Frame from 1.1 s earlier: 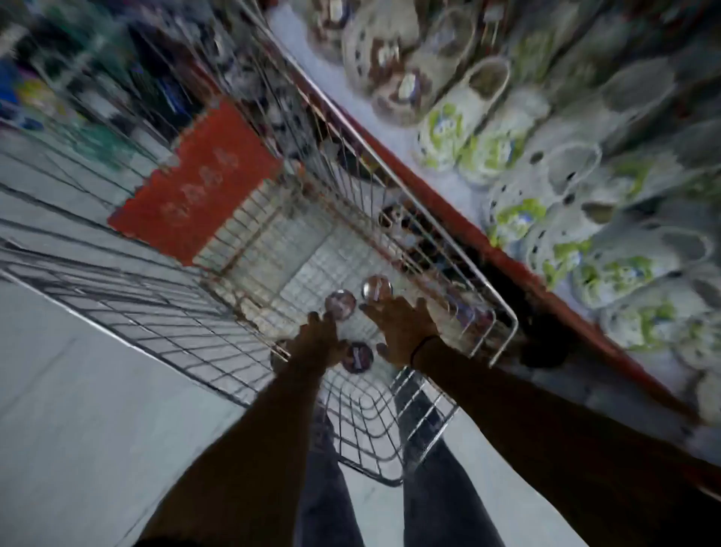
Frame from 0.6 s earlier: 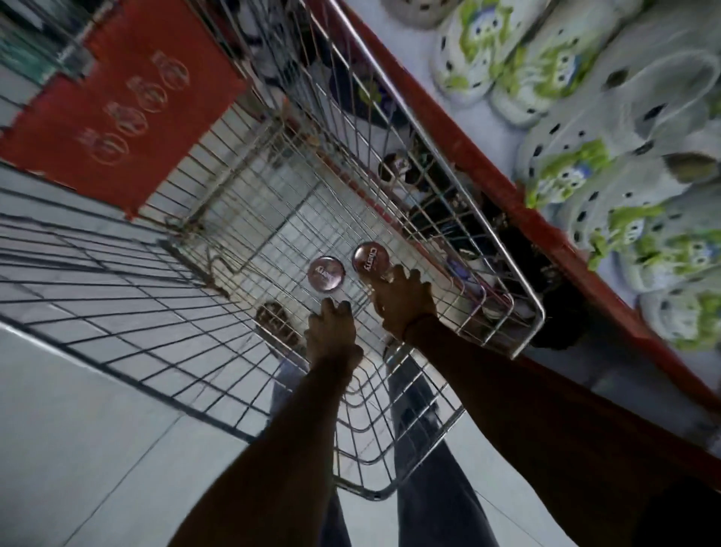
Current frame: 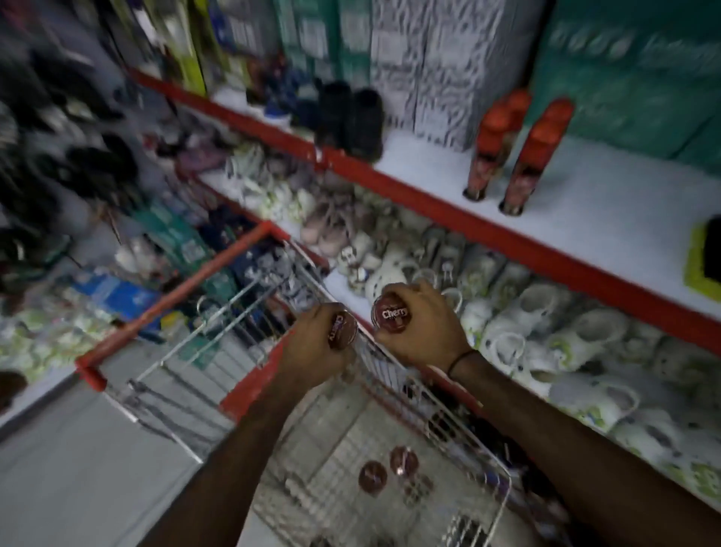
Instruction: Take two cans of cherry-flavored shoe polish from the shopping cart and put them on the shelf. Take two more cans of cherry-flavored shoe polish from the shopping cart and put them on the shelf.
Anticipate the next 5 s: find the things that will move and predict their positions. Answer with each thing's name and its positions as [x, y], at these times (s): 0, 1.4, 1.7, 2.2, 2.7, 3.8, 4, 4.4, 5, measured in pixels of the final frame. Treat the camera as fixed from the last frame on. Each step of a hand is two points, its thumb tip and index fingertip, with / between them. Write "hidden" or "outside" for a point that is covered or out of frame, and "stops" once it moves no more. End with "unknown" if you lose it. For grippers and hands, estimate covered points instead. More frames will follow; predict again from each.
round Cherry shoe polish tin: [339, 328] [619, 196] stops
round Cherry shoe polish tin: [391, 312] [660, 206] [680, 205] [680, 205] [680, 205] [680, 205] [680, 205] [680, 205] [668, 207]
round Cherry shoe polish tin: [373, 477] [373, 477] [373, 477] [373, 477] hidden [535, 219] [599, 226] [600, 223] [606, 221]
round Cherry shoe polish tin: [403, 461] [403, 461] [403, 461] [403, 461] [404, 497] [618, 225] [662, 242] [658, 235] [681, 232]
left hand: [353, 348]/[347, 310] [610, 213]/[621, 182] [562, 223]/[574, 212] [378, 437]/[372, 416] [365, 518]/[373, 484] [559, 245]/[543, 205] [613, 246]/[595, 221] [594, 239]/[601, 227] [586, 211]/[603, 194]
right hand: [378, 330]/[387, 290] [647, 207]/[670, 189] [610, 210]/[614, 206] [403, 430]/[399, 405] [410, 501]/[401, 470] [588, 246]/[625, 221] [635, 252]/[663, 244] [629, 247]/[646, 243] [651, 234]/[653, 213]

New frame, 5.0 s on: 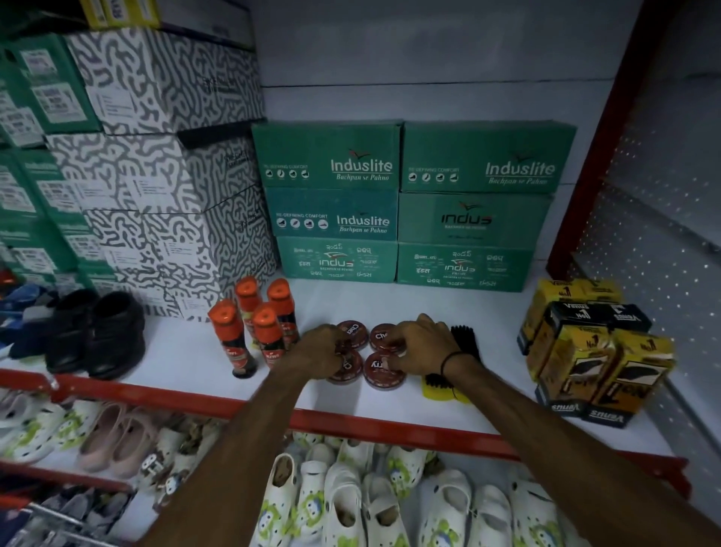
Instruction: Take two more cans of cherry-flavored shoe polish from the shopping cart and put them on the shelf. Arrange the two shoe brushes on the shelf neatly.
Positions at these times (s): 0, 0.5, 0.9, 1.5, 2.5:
yellow shoe brush with black bristles: [437, 378] [437, 378] [437, 378] [451, 366] [458, 368]
left hand: [335, 358]/[347, 335] [338, 358]/[349, 334] [337, 359]/[347, 336] [435, 398]/[444, 353] [441, 398]/[447, 349]
right hand: [385, 362]/[384, 340] [383, 362]/[383, 339] [382, 362]/[382, 340] [474, 407]/[466, 359] [477, 398]/[465, 353]

